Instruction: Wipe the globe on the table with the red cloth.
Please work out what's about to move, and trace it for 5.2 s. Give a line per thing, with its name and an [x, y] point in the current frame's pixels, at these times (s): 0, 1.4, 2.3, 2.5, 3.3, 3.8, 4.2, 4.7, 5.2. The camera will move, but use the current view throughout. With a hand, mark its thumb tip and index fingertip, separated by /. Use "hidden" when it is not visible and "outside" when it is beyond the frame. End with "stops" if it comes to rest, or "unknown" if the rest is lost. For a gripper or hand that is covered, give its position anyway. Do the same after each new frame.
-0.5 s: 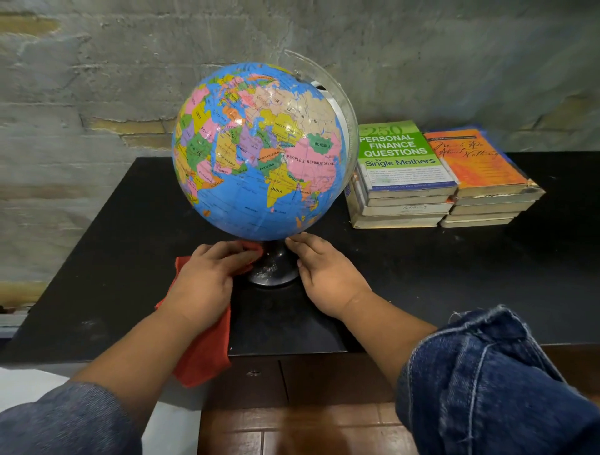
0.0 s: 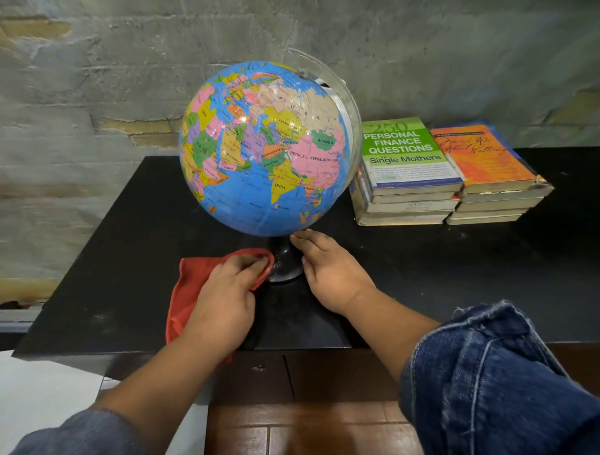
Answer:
red cloth: [199, 289] [209, 287] [209, 297] [186, 277] [198, 300] [298, 341] [326, 279] [304, 242] [376, 326]
left hand: [242, 287]/[265, 258] [259, 298]/[280, 263] [249, 242]/[262, 231] [234, 285]/[243, 256] [257, 318]/[268, 291] [285, 284]/[311, 282] [270, 291]/[259, 256] [271, 286]/[263, 249] [274, 290]/[263, 248]
right hand: [305, 257]/[294, 235] [303, 256]/[292, 234] [305, 257]/[294, 236] [304, 257]/[294, 235] [316, 250]/[308, 237] [279, 324]/[284, 270] [319, 263]/[319, 230] [310, 242]/[297, 226] [341, 270]/[325, 261]

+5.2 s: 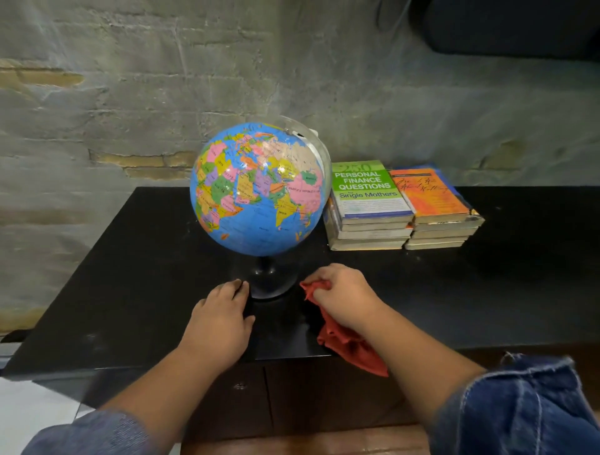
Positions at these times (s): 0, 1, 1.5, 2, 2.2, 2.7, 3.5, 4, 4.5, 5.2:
red cloth: [345, 336] [273, 317] [219, 297] [208, 287] [205, 289] [213, 305] [213, 305] [214, 306] [138, 362] outside
globe on a black stand: [259, 191] [259, 191] [258, 195] [229, 152] [225, 147] [221, 149] [212, 146] [215, 140] stops
left hand: [256, 307]/[247, 270] [276, 300]/[267, 275] [213, 265]/[201, 257] [196, 262]/[184, 252] [185, 265]/[176, 254] [204, 280]/[194, 261] [204, 278]/[193, 261] [205, 284]/[194, 267] [76, 367]/[68, 353] outside
right hand: [315, 288]/[301, 280] [298, 252]/[304, 268] [315, 163]/[317, 166] [285, 133]/[284, 135] [276, 128]/[277, 131] [268, 121]/[269, 123] [255, 116]/[255, 120] [257, 145]/[247, 134] [188, 270]/[178, 273] [34, 366]/[8, 378]

